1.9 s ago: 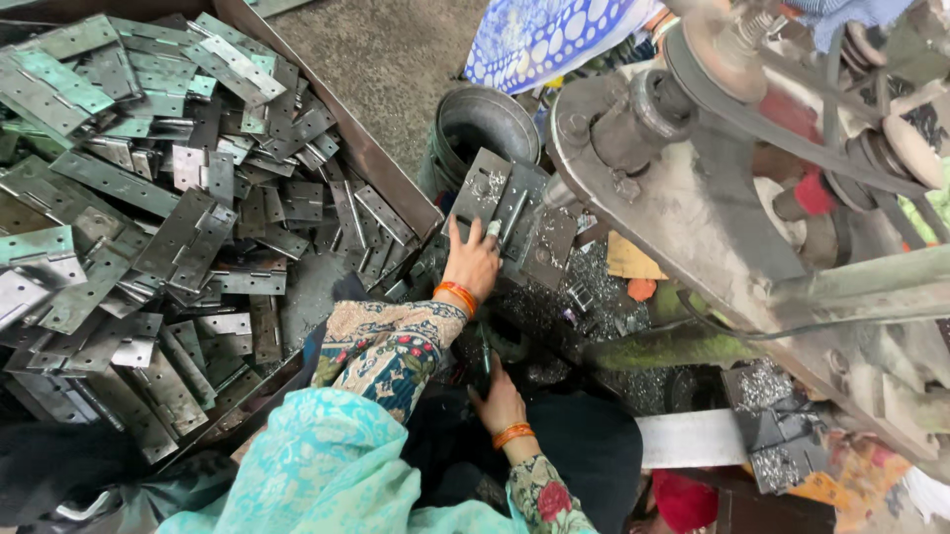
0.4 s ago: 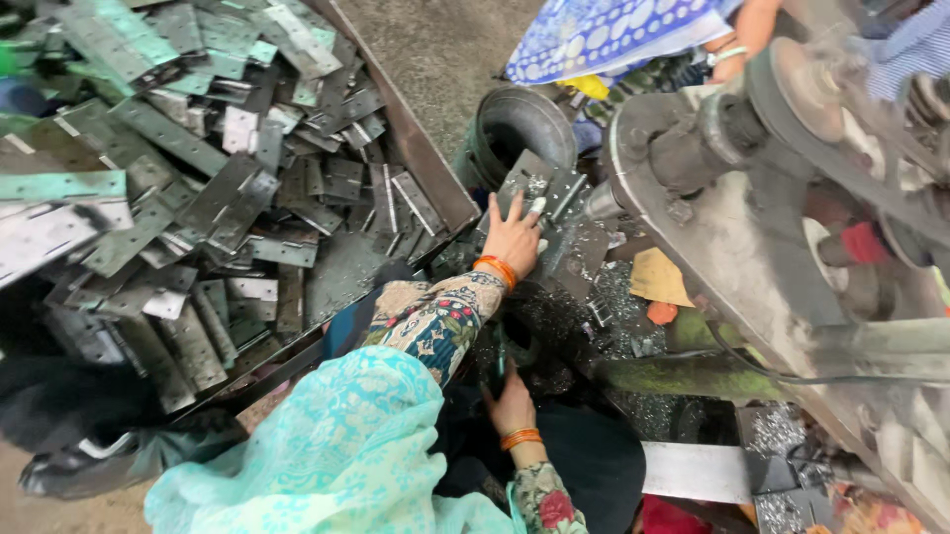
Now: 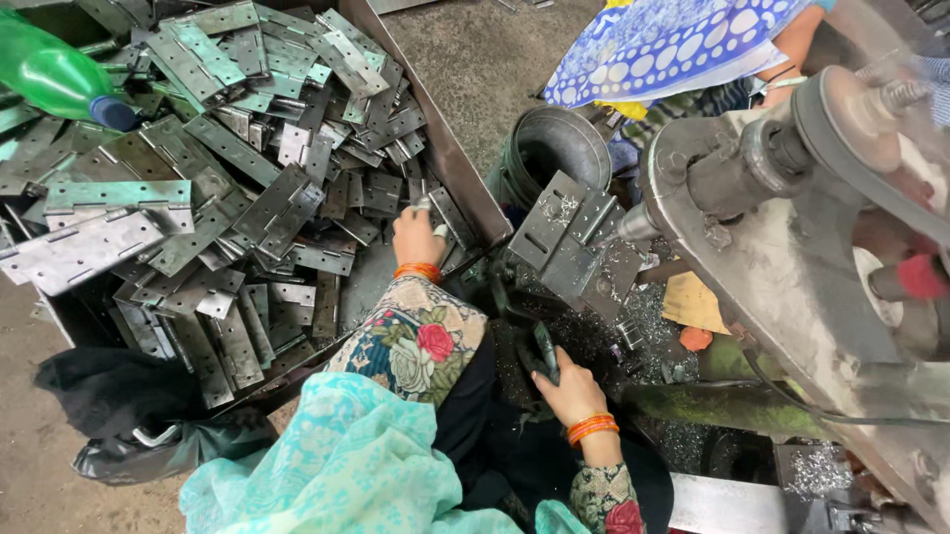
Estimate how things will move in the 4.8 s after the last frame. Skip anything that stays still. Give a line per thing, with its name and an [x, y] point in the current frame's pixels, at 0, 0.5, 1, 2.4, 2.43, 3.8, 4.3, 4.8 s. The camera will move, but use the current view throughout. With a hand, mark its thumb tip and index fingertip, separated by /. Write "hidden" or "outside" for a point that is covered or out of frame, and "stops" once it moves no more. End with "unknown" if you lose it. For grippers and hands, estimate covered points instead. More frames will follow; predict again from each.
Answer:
steel butt hinge: [426, 210] [421, 219] [558, 263] [583, 240] [583, 239] [602, 216] [597, 213] [577, 265]
dark machine lever handle: [543, 353] [547, 351] [550, 353] [540, 364] [537, 369] [530, 370] [543, 357] [553, 356]
left hand: [443, 228]/[426, 210] [408, 232]/[387, 219] [528, 256]/[525, 227] [562, 273]/[556, 266] [564, 272]/[557, 265] [574, 250]/[573, 238] [571, 258]/[568, 248] [543, 304]/[540, 292]
right hand: [536, 373]/[558, 343] [538, 373]/[558, 344] [537, 371]/[558, 342] [530, 384]/[553, 354] [523, 388]/[550, 358] [518, 392]/[545, 362] [532, 384]/[551, 357] [542, 372]/[559, 350]

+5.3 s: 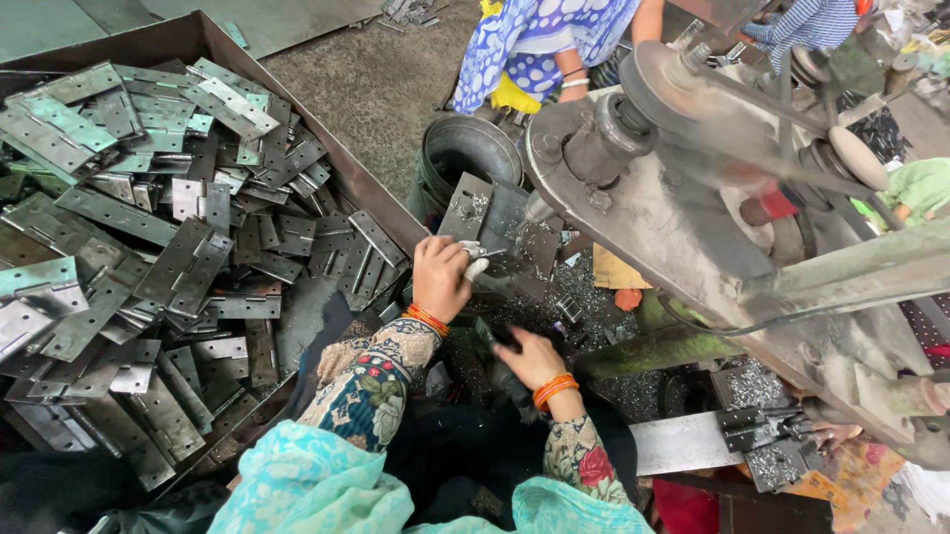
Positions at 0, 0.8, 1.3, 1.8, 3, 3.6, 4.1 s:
steel butt hinge: [481, 255] [493, 253] [500, 252] [495, 231] [501, 214] [503, 202] [503, 202]
dark machine lever handle: [497, 338] [505, 369] [475, 378] [480, 367] [484, 356] [480, 366] [478, 349]
left hand: [475, 268]/[469, 259] [485, 307]/[477, 280] [480, 289]/[482, 274] [480, 263]/[479, 257] [491, 260]/[483, 252] [465, 247]/[456, 232] [357, 288]/[336, 267]
right hand: [495, 346]/[513, 321] [497, 309]/[497, 278] [465, 401]/[488, 370] [470, 388]/[491, 353] [481, 380]/[496, 352] [476, 389]/[490, 356] [477, 370]/[492, 341]

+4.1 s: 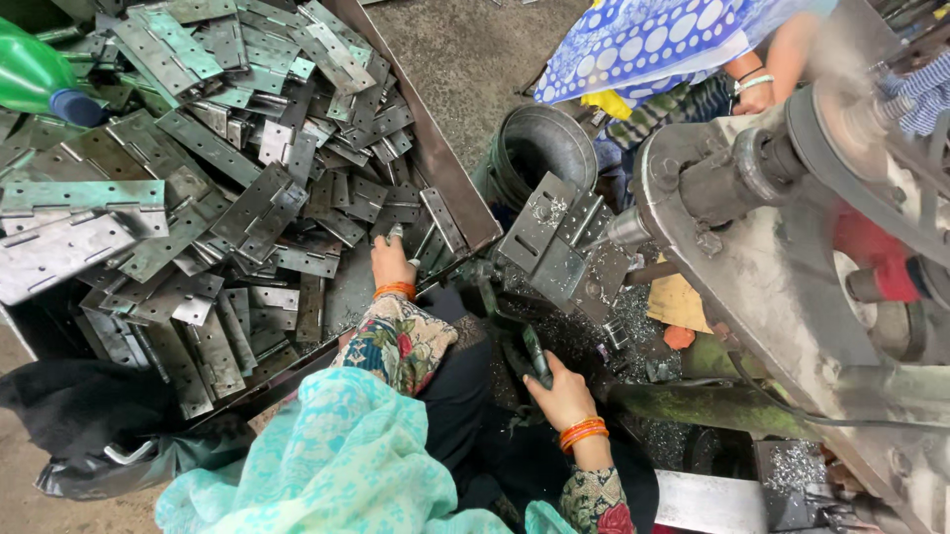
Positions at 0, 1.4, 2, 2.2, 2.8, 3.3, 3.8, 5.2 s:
steel butt hinge: [420, 246] [558, 274] [562, 256] [562, 255] [569, 251] [574, 239] [582, 225] [557, 265]
dark machine lever handle: [534, 357] [539, 362] [538, 361] [537, 358] [529, 371] [512, 375] [513, 379] [532, 359]
left hand: [415, 260]/[398, 235] [537, 311]/[532, 288] [542, 291]/[544, 269] [544, 292]/[546, 271] [544, 277]/[541, 270] [546, 272]/[547, 262] [557, 263]/[556, 255] [531, 310]/[525, 297]
right hand: [527, 377]/[547, 349] [526, 378]/[548, 345] [526, 382]/[554, 344] [529, 379]/[555, 342] [513, 393]/[542, 359] [495, 406]/[525, 376] [497, 400]/[528, 370] [524, 380]/[539, 352]

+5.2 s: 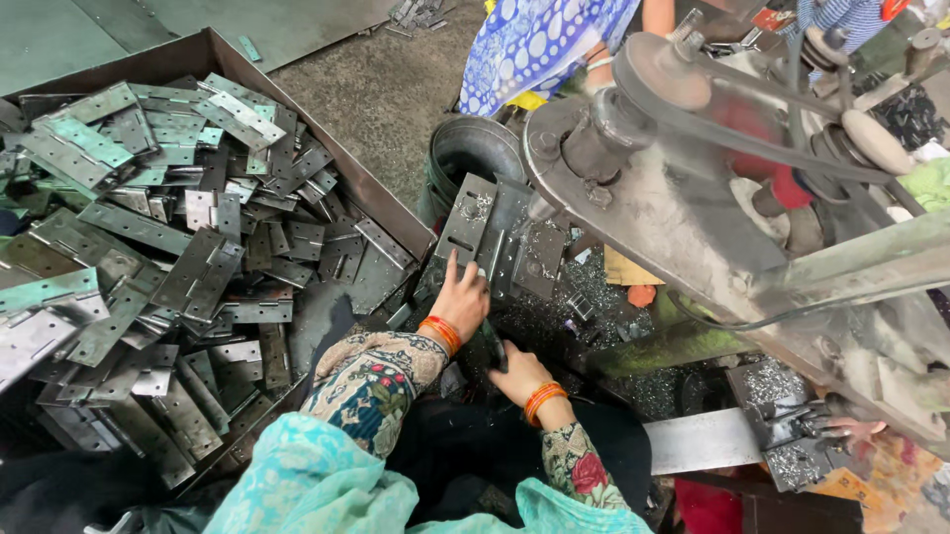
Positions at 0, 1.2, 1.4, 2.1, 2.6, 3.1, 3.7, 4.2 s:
steel butt hinge: [494, 258] [500, 250] [500, 245] [503, 239] [500, 225] [509, 218] [510, 210] [512, 203]
dark machine lever handle: [493, 350] [512, 373] [512, 373] [498, 354] [488, 369] [483, 373] [480, 381] [493, 347]
left hand: [482, 306]/[475, 295] [491, 280]/[486, 256] [486, 294]/[488, 269] [486, 277]/[484, 270] [489, 261]/[487, 255] [495, 260]/[493, 255] [502, 248]/[495, 239] [374, 265]/[374, 258]
right hand: [490, 372]/[501, 343] [500, 305]/[506, 277] [499, 319]/[510, 285] [493, 377]/[506, 347] [479, 383]/[497, 351] [471, 400]/[492, 367] [469, 399]/[490, 368] [491, 371]/[507, 340]

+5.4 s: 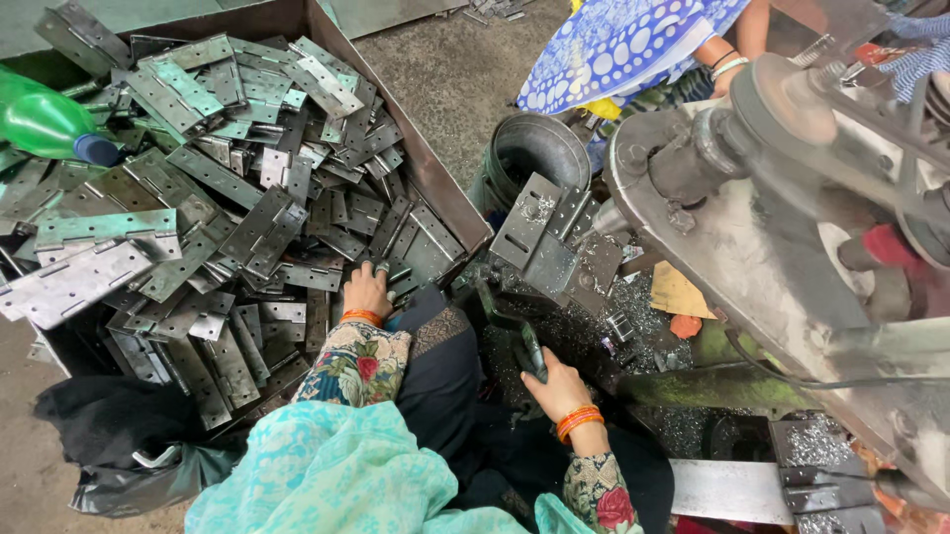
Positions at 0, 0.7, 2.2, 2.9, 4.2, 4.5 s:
steel butt hinge: [392, 279] [499, 235] [556, 245] [563, 233] [576, 217] [558, 252]
dark machine lever handle: [530, 350] [534, 352] [536, 364] [531, 366] [519, 376] [535, 359]
left hand: [389, 297]/[382, 269] [493, 240]/[485, 198] [545, 272]/[539, 267] [543, 265]/[543, 260] [553, 254]/[553, 240] [535, 292]/[529, 285]
right hand: [523, 376]/[540, 348] [527, 376]/[544, 350] [526, 384]/[546, 356] [518, 384]/[539, 352] [507, 395]/[530, 366] [527, 378]/[543, 353]

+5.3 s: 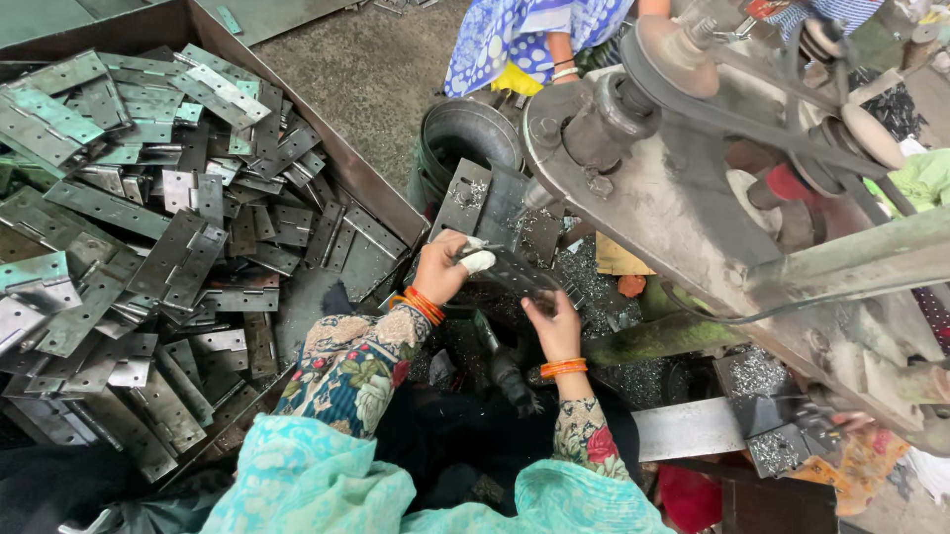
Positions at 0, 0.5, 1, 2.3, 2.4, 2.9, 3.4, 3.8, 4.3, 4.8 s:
steel butt hinge: [515, 276] [492, 247] [496, 240] [505, 211] [502, 203] [501, 211] [502, 215] [505, 210] [505, 210] [500, 200]
dark machine lever handle: [509, 378] [509, 378] [479, 366] [484, 369] [484, 362] [485, 361] [490, 353] [477, 372] [490, 363] [478, 364]
left hand: [488, 261]/[476, 254] [485, 280]/[476, 259] [479, 284]/[480, 263] [492, 244]/[492, 239] [492, 243]/[489, 236] [487, 256]/[484, 251] [483, 266]/[487, 253] [484, 260]/[491, 246] [492, 252]/[487, 241] [478, 247]/[471, 232]
right hand: [525, 302]/[539, 291] [494, 301]/[495, 271] [468, 397]/[494, 354] [471, 382]/[493, 347] [473, 381]/[493, 352] [475, 381]/[495, 344] [480, 376]/[499, 339] [468, 390]/[490, 353] [485, 382]/[500, 347] [471, 389]/[490, 353]

